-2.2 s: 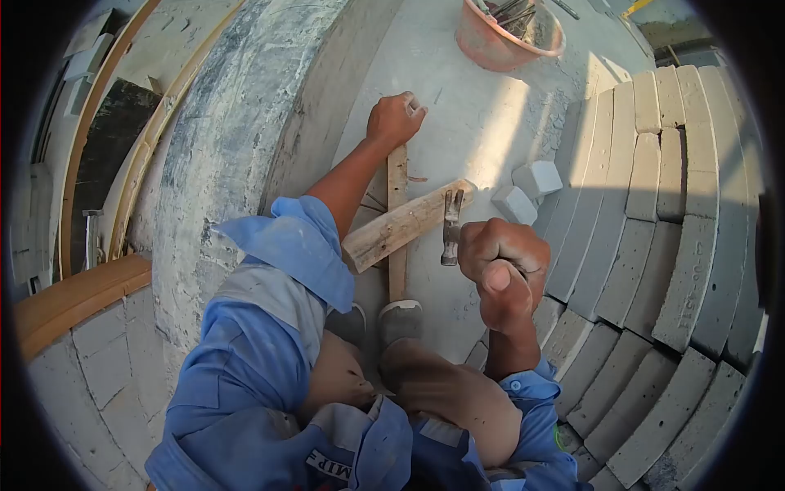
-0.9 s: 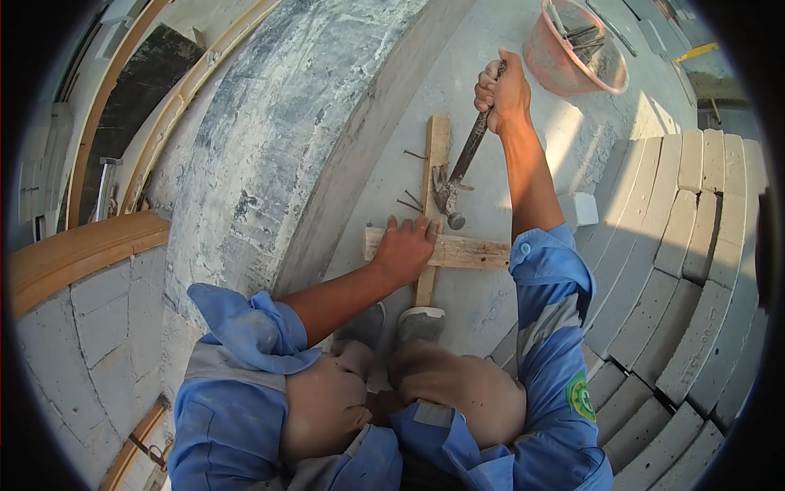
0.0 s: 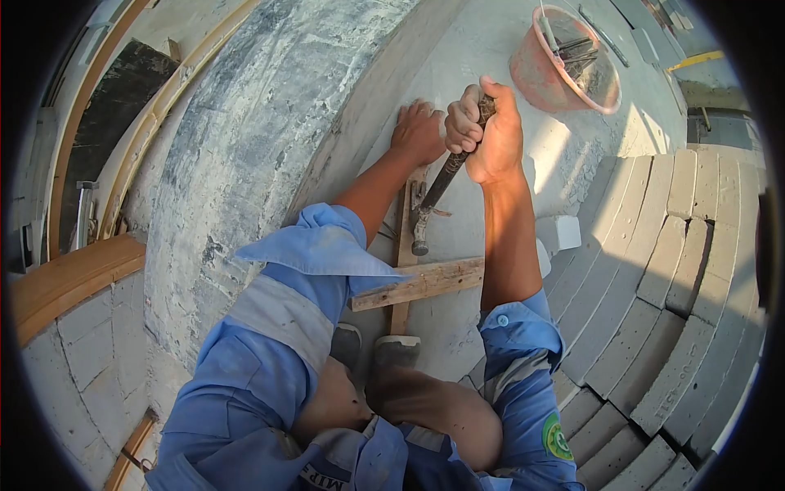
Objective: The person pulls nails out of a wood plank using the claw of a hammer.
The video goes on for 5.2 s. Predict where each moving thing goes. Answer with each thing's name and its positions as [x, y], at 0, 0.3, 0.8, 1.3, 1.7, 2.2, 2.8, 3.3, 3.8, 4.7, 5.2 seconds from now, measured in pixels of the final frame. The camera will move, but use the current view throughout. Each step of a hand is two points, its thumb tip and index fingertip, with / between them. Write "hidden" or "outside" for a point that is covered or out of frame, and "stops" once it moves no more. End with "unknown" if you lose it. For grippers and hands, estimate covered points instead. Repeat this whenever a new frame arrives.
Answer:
claw hammer: [444, 182] [444, 186] [451, 171] [460, 194] [467, 220] [469, 166] [482, 170] [453, 242] [449, 204] [495, 291] [516, 340]
long wood plank with nails: [407, 239] [407, 241] [414, 236] [421, 227] [432, 236] [421, 238] [429, 239] [424, 232] [415, 235] [415, 239] [411, 233]
left hand: [445, 138]/[440, 119] [447, 132]/[443, 117] [461, 133]/[460, 119] [464, 136]/[459, 117] [490, 147]/[487, 123] [469, 140]/[466, 119] [477, 141]/[471, 120] [473, 134]/[466, 112] [457, 132]/[450, 111] [437, 187]/[413, 153] [404, 202]/[408, 170]
right hand: [489, 79]/[477, 116] [501, 119]/[478, 153] [516, 105]/[495, 139] [525, 122]/[504, 154] [543, 165]/[522, 201] [504, 70]/[501, 95] [522, 76]/[519, 99] [493, 294]/[482, 290] [510, 133]/[496, 170] [580, 293]/[553, 301] [567, 312]/[550, 329]

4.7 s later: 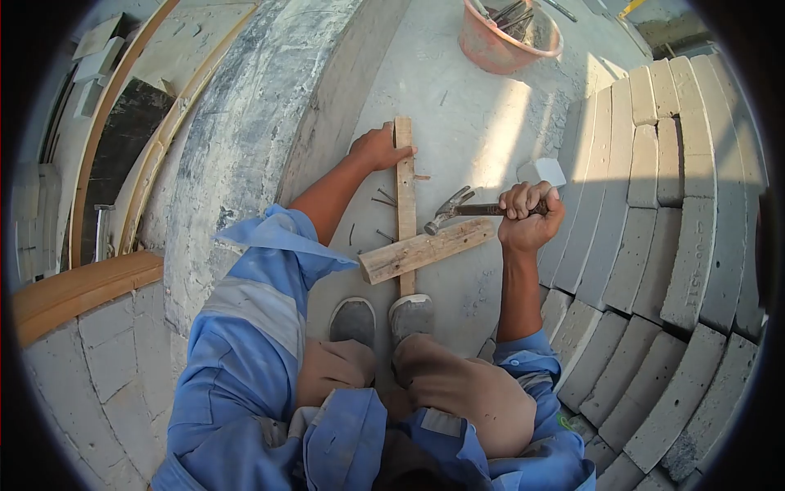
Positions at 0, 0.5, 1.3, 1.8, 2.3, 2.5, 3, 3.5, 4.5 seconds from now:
claw hammer: [476, 210] [514, 262] [510, 268] [507, 265] [505, 250] [509, 246] [515, 246] [509, 245] [430, 125]
short wooden block: [427, 249] [427, 249] [427, 249] [427, 249] [464, 246] [457, 238] [425, 174] [429, 175] [416, 173]
left hand: [413, 150]/[388, 129] [388, 169]/[387, 145] [391, 147]/[392, 142] [414, 163]/[410, 148] [436, 289]/[424, 257] [428, 266]/[413, 238] [363, 181]/[368, 150] [398, 194]/[386, 159] [386, 197]/[377, 166]
right hand: [555, 191]/[534, 207] [554, 221]/[545, 243] [552, 219]/[539, 234] [553, 211]/[537, 232] [534, 181]/[523, 201] [543, 183]/[531, 208] [557, 187]/[541, 209] [547, 185]/[531, 208] [446, 13]/[432, 56]

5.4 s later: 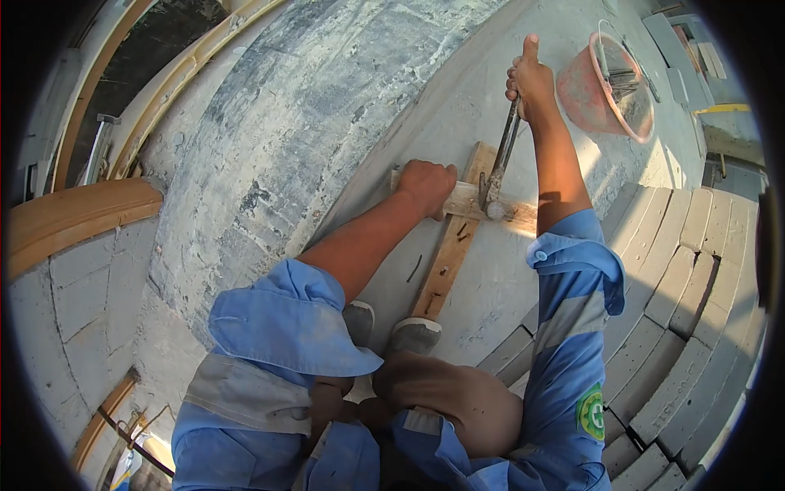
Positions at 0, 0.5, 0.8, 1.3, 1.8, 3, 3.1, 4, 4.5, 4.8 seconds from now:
claw hammer: [505, 147] [544, 176] [549, 223] [546, 216] [547, 179] [558, 202] [548, 185] [541, 170] [574, 271] [568, 277]
short wooden block: [466, 200] [482, 208] [478, 211] [480, 211] [485, 218] [491, 226] [491, 230] [495, 224] [506, 253] [513, 270]
left hand: [435, 213]/[437, 182] [451, 222]/[456, 189] [448, 220]/[451, 189] [448, 220]/[448, 188] [447, 222]/[450, 195] [444, 220]/[453, 198] [447, 213]/[458, 194] [448, 221]/[456, 198] [455, 223]/[462, 216] [477, 224]/[481, 193]
right hand: [532, 35]/[513, 65] [622, 87]/[590, 106] [644, 164]/[605, 183] [648, 159]/[604, 174] [617, 91]/[598, 119] [645, 122]/[617, 150] [618, 89]/[598, 120] [583, 66]/[577, 99] [678, 209]/[627, 223] [686, 224]/[622, 223]

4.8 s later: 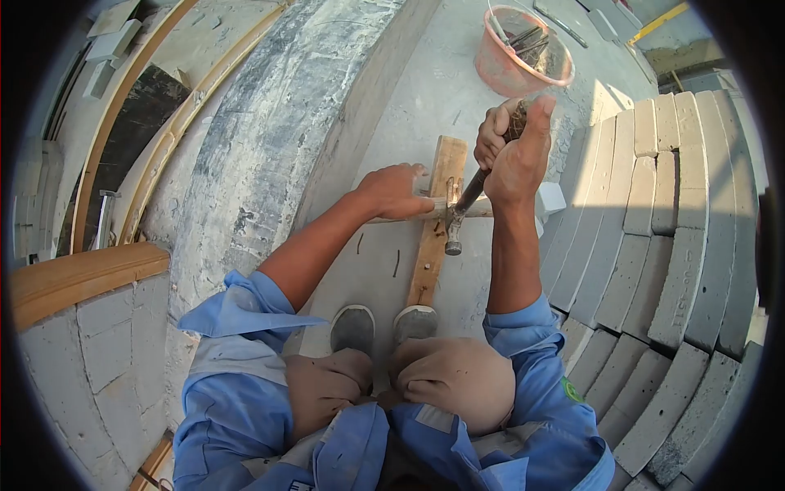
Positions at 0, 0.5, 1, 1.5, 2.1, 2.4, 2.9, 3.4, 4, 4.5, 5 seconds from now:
claw hammer: [473, 190] [493, 191] [478, 259] [479, 273] [495, 269] [498, 257] [496, 245] [468, 263] [477, 264] [483, 256] [485, 257]
short wooden block: [435, 207] [446, 197] [459, 185] [437, 215] [441, 221] [430, 207] [457, 178] [422, 163] [458, 200] [471, 143] [473, 167]
long wood plank with nails: [435, 227] [430, 225] [407, 222] [438, 234] stops
bent rusty nail: hidden hidden hidden [458, 263] [467, 260] [467, 262] [467, 266] [446, 251] [460, 259] stops
left hand: [423, 200]/[421, 175] [487, 142]/[485, 135] [417, 137]/[409, 118] [414, 207]/[383, 193] [422, 203]/[397, 194] [415, 189]/[375, 181] [433, 154]/[413, 151] [404, 150]/[384, 153] [448, 182]/[430, 181] [467, 143]/[431, 129] [439, 161]/[450, 126]
right hand: [553, 100]/[504, 133] [550, 113]/[514, 150] [539, 315]/[504, 308] [517, 198]/[504, 226] [577, 242]/[553, 251] [582, 246]/[561, 252] [545, 236]/[543, 258] [465, 281]/[477, 294] [468, 276]/[474, 289] [471, 263]/[476, 277] [477, 263]/[478, 271]

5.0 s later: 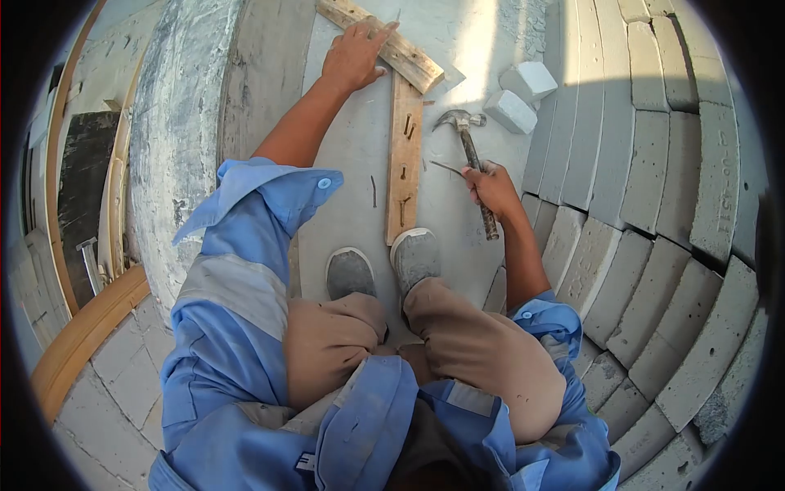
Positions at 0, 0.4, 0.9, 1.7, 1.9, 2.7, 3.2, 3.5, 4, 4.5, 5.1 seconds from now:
claw hammer: [472, 160] [474, 156] [487, 141] [491, 117] [471, 112] [447, 132] [434, 140] [445, 149] [426, 106] [427, 100] [430, 144]
short wooden block: [383, 43] [389, 41] [390, 58] [363, 116] [361, 122] [366, 122] [366, 120] [364, 122] [363, 116] [365, 115] [368, 126]
left hand: [385, 65]/[383, 24] [388, 65]/[407, 33] [427, 87]/[417, 53] [388, 122]/[377, 80] [386, 133]/[381, 98] [380, 140]/[389, 114] [385, 139]/[390, 95] [395, 132]/[394, 87] [388, 132]/[386, 95] [388, 130]/[386, 91] [393, 139]/[393, 96]
right hand: [463, 168]/[468, 178] [470, 163]/[466, 167] [481, 153]/[477, 157] [486, 140]/[490, 118] [469, 144]/[480, 114] [453, 165]/[461, 126] [446, 232]/[449, 172] [447, 210]/[468, 182] [469, 189]/[442, 149] [486, 187]/[452, 137] [451, 263]/[442, 215]

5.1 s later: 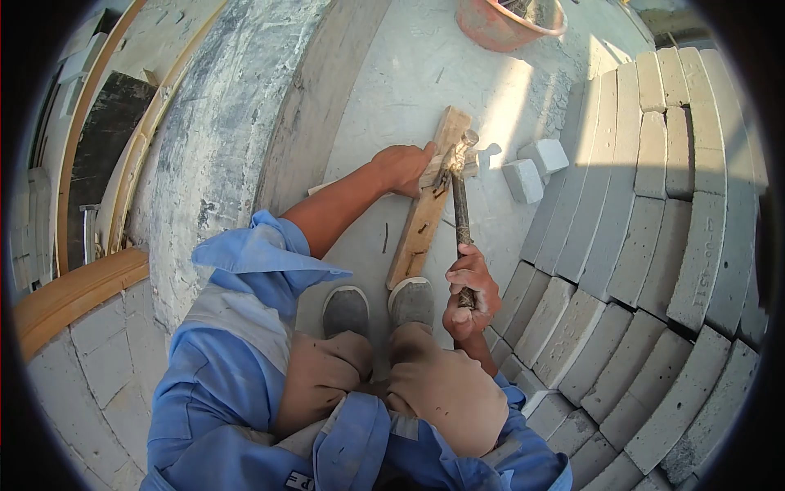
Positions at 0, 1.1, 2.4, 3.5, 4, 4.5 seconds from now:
claw hammer: [461, 211] [460, 163] [480, 136] [511, 160] [479, 190] [476, 182]
short wooden block: [399, 178] [407, 147] [412, 178] [420, 179] [396, 189] [396, 187]
left hand: [416, 194]/[424, 152] [478, 242]/[515, 209] [437, 191]/[421, 139] [414, 204]/[412, 165] stops
right hand: [463, 317]/[458, 274] [500, 285]/[473, 223] [522, 74]/[497, 100] [560, 212]/[529, 178] [481, 275]/[468, 230] [520, 239]/[494, 200]

